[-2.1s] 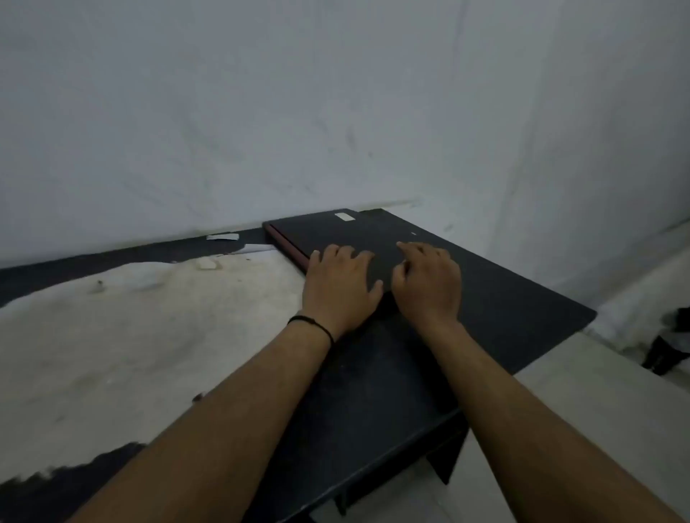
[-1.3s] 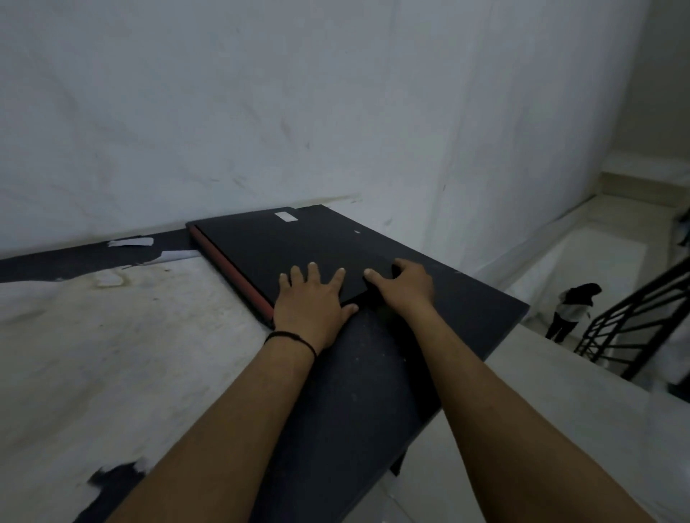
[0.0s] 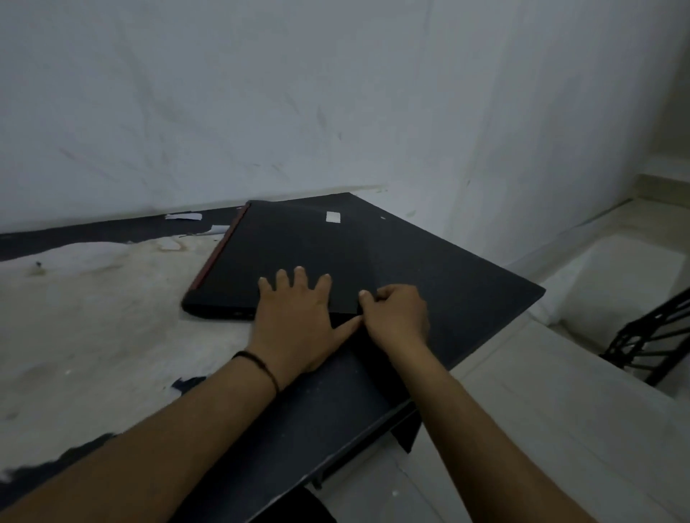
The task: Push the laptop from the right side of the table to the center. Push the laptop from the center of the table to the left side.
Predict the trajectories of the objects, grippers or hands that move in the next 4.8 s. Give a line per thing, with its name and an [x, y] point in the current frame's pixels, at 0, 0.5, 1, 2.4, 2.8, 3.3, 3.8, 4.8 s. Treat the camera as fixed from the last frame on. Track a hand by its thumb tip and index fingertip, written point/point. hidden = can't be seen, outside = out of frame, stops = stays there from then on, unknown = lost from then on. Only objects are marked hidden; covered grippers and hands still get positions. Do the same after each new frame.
black laptop with red hinge: [289, 251] [278, 255] [264, 266] [259, 292] [268, 303] [268, 306] [259, 309] [269, 298]
left hand: [360, 318]/[321, 275] [370, 296]/[338, 257] [357, 321]/[335, 267] [363, 299]/[354, 265] [334, 333]/[334, 286] [317, 331]/[325, 284] [324, 326]/[326, 281] [258, 350]/[259, 296]
right hand: [359, 293]/[364, 310] [347, 255]/[352, 276] [346, 269]/[352, 289] [372, 258]/[395, 258] [428, 275]/[434, 274] [434, 291]/[428, 282] [367, 325]/[357, 283] [360, 335]/[341, 285]

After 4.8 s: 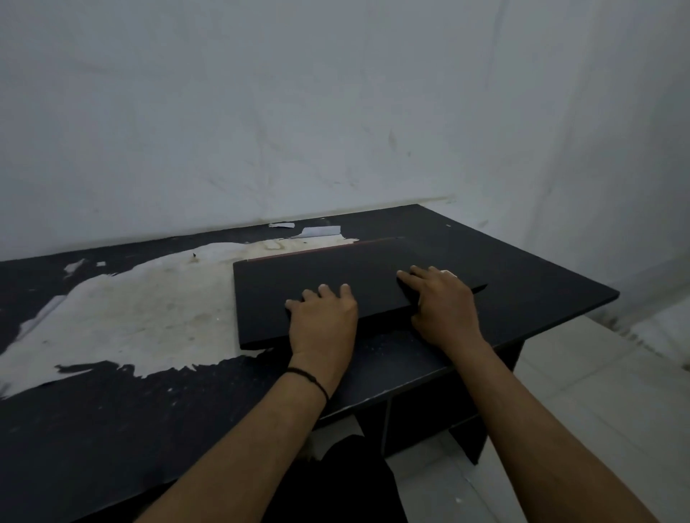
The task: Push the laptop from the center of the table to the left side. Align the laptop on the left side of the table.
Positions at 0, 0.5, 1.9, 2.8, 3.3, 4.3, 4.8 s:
black laptop with red hinge: [345, 281] [334, 269] [124, 347] [116, 356] [126, 357] [123, 376] [123, 378]
left hand: [336, 317]/[338, 278] [308, 297]/[320, 269] [133, 428]/[99, 366] [108, 419]/[90, 382] [22, 426]/outside [28, 489]/outside [33, 484]/outside
right hand: [418, 318]/[402, 276] [413, 305]/[388, 269] [181, 412]/[194, 352] [168, 386]/[200, 351] [214, 376]/[279, 329] [242, 391]/[290, 345] [246, 388]/[291, 345]

